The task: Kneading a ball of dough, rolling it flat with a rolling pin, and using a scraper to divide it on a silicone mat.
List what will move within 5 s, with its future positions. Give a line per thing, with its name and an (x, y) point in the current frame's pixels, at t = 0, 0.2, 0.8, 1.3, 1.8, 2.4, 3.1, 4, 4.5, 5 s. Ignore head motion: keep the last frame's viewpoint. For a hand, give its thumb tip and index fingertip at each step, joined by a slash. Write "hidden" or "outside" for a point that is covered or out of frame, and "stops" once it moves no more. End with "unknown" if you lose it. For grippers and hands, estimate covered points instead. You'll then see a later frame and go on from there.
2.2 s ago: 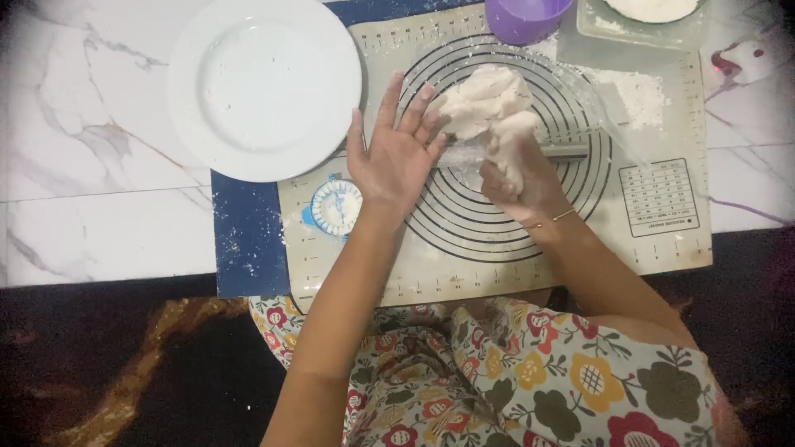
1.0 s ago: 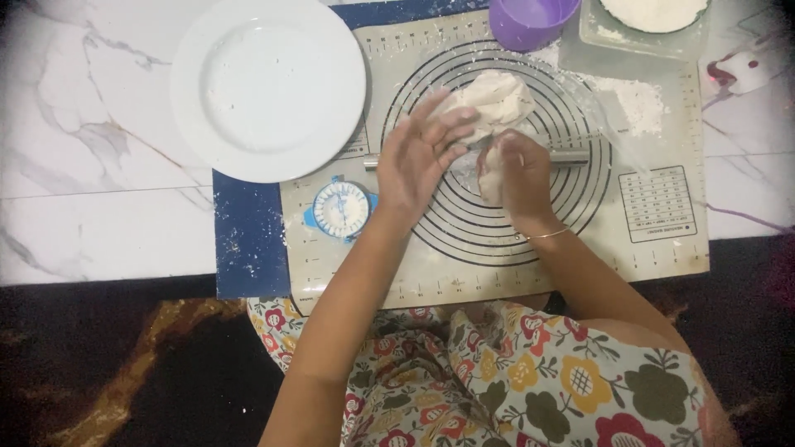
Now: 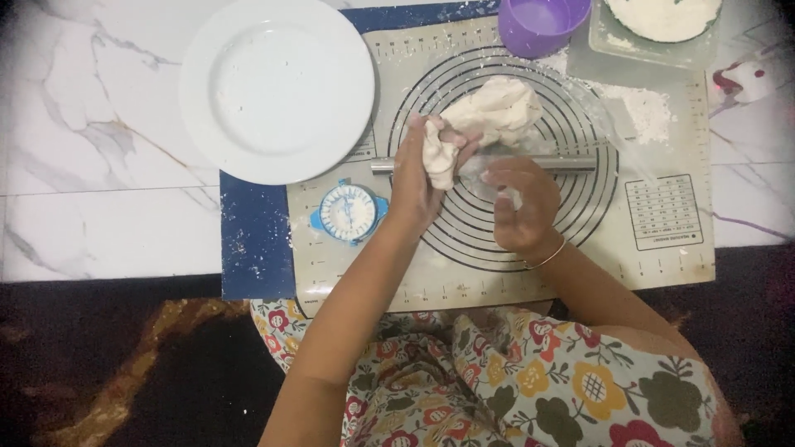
small piece of white dough: (437, 154) (433, 158) (433, 172) (430, 172) (433, 174) (468, 203) (482, 175) (486, 190) (484, 190) (491, 178)
left hand: (408, 112)/(441, 121) (398, 113)/(445, 132) (395, 122)/(443, 172) (394, 124)/(442, 174) (396, 124)/(444, 173) (476, 189)/(477, 199) (423, 174)/(473, 140) (419, 155)/(475, 143) (423, 157)/(476, 145) (434, 151)/(476, 145)
right hand: (503, 197)/(483, 173) (520, 203)/(486, 175) (523, 197)/(482, 174) (523, 195)/(481, 175) (526, 188)/(482, 172) (517, 185)/(455, 142) (512, 135)/(499, 157) (483, 172)/(470, 172) (483, 181)/(463, 172) (516, 158)/(487, 154)

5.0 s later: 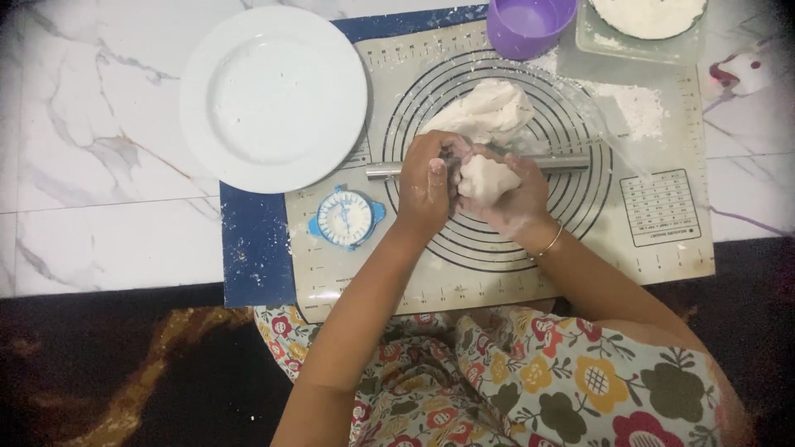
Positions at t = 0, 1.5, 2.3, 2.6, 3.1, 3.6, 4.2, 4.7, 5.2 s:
small piece of white dough: (486, 179) (489, 209) (509, 184) (486, 162) (425, 174) (423, 180) (437, 192) stops
left hand: (425, 156)/(468, 148) (426, 156)/(472, 151) (503, 197)/(491, 166) (499, 178)/(480, 140) (391, 131)/(437, 154) (416, 139)/(432, 164) (437, 152)/(448, 185) stops
right hand: (509, 158)/(481, 155) (480, 164)/(479, 208) (537, 144)/(507, 161) (531, 149)/(506, 140) (520, 195)/(475, 167) (525, 170)/(481, 171) (514, 163)/(477, 176) stops

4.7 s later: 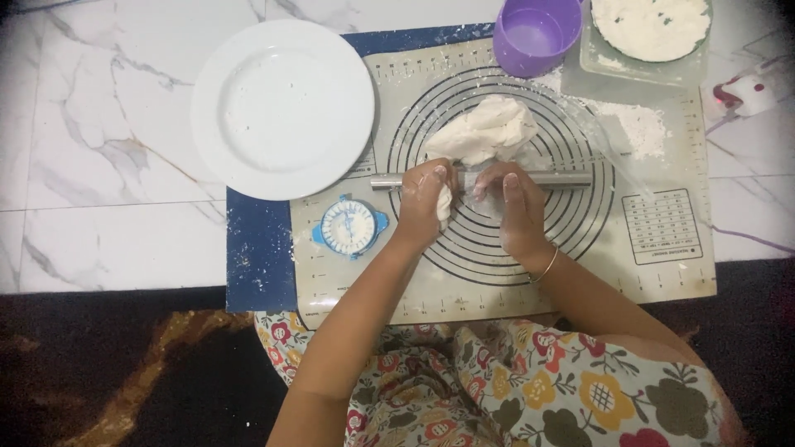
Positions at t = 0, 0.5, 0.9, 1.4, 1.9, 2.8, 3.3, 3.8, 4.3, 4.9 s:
small piece of white dough: (443, 204) (443, 204) (436, 207) (468, 207) (478, 204) (495, 195) (498, 180) (502, 197) (496, 207) (495, 210)
left hand: (441, 160)/(451, 194) (440, 162)/(449, 195) (451, 201)/(448, 198) (485, 225)/(476, 178) (407, 176)/(449, 163) (404, 167)/(451, 162) (400, 162)/(445, 158) (400, 163)/(447, 159) (413, 159)/(453, 164) (420, 157)/(458, 166)
right hand: (518, 174)/(481, 189) (513, 174)/(478, 189) (496, 203)/(448, 210) (464, 197)/(453, 187) (472, 184)/(462, 186) (482, 182)/(474, 181) (517, 158)/(498, 157) (520, 163)/(500, 192) (499, 166)/(496, 202) (499, 164)/(496, 205)

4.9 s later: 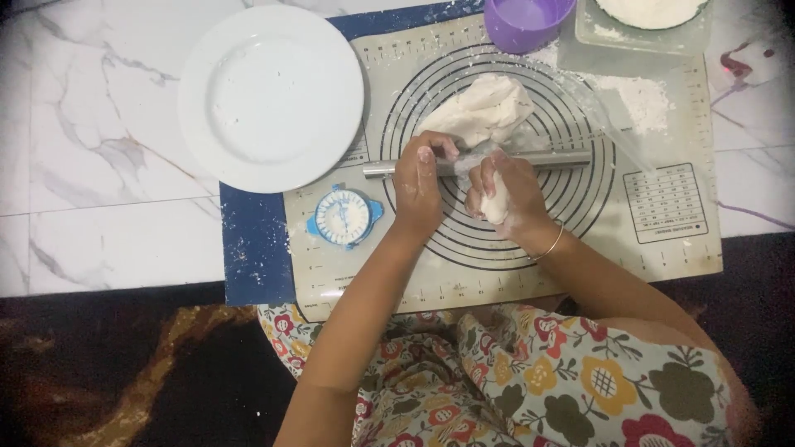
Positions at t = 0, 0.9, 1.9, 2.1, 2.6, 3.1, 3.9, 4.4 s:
small piece of white dough: (494, 199) (478, 170) (497, 176) (494, 179) (493, 183) (493, 175) (505, 197) (501, 197)
left hand: (414, 147)/(454, 154) (385, 146)/(436, 150) (394, 136)/(437, 147) (396, 135)/(439, 148) (403, 135)/(443, 153) (418, 138)/(451, 157) (427, 131)/(455, 153) (432, 135)/(457, 158)
right hand: (497, 151)/(495, 193) (495, 162)/(472, 159) (514, 125)/(489, 176) (502, 128)/(487, 182) (496, 136)/(488, 184) (518, 133)/(482, 166) (530, 127)/(506, 180) (514, 131)/(511, 183)

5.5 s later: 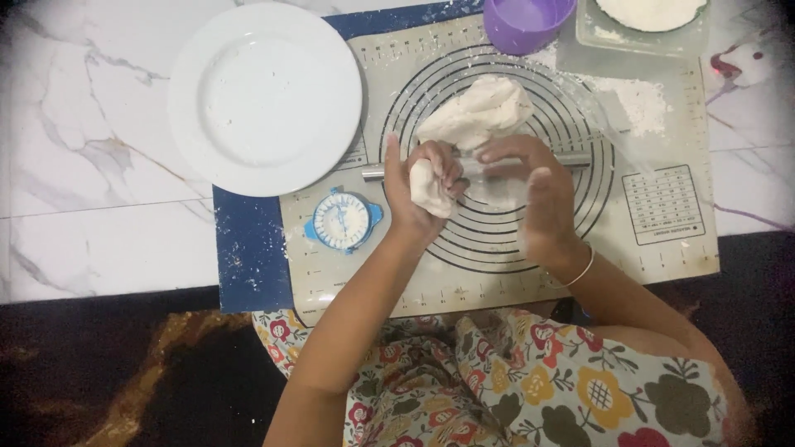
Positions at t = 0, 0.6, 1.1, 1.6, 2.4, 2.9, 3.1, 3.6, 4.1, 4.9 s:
small piece of white dough: (430, 189) (423, 195) (461, 209) (468, 206) (490, 197) (496, 194) (490, 192) (490, 207) (496, 202) (501, 207)
left hand: (383, 133)/(435, 168) (399, 131)/(428, 177) (452, 190)/(465, 195) (351, 171)/(407, 141) (342, 157)/(410, 142) (343, 154)/(410, 141) (344, 152)/(412, 140) (344, 149)/(411, 139) (344, 144)/(412, 135) (342, 142)/(407, 136)
right hand: (556, 172)/(486, 154) (548, 173)/(485, 170) (492, 187)/(444, 147) (478, 185)/(447, 180) (481, 185)/(468, 175) (484, 184)/(473, 172) (487, 178)/(470, 164) (473, 175)/(475, 189) (475, 184)/(466, 184) (504, 150)/(491, 198)

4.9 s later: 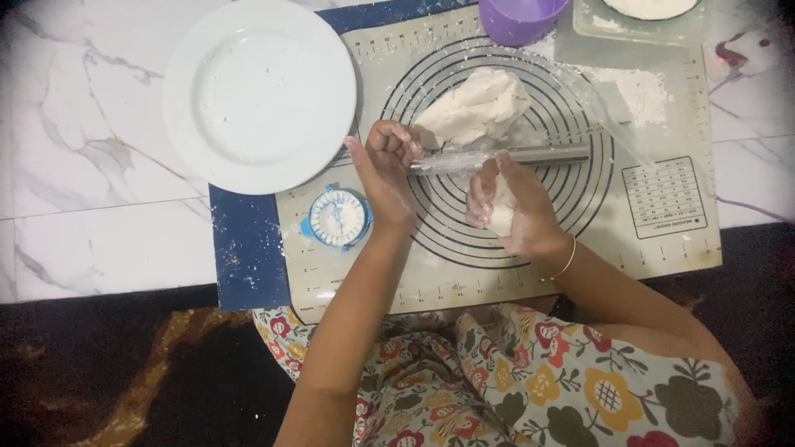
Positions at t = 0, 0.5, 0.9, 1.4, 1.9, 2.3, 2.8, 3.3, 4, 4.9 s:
small piece of white dough: (502, 206) (500, 209) (504, 207) (502, 182) (435, 169) (428, 184) (427, 188) (424, 187) (414, 183) (405, 171)
left hand: (342, 141)/(406, 135) (353, 138)/(415, 136) (461, 161)/(487, 158) (451, 147)/(477, 132) (401, 126)/(455, 140) (405, 138)/(444, 173) (414, 136)/(440, 180) (413, 135)/(432, 177) (394, 125)/(420, 175) (353, 128)/(411, 153)
right hand: (504, 149)/(492, 197) (505, 149)/(494, 202) (511, 149)/(494, 205) (536, 126)/(500, 153) (533, 159)/(491, 125) (566, 160)/(511, 147) (559, 161)/(505, 155) (556, 158)/(499, 155) (557, 155)/(500, 156) (554, 157)/(493, 164)

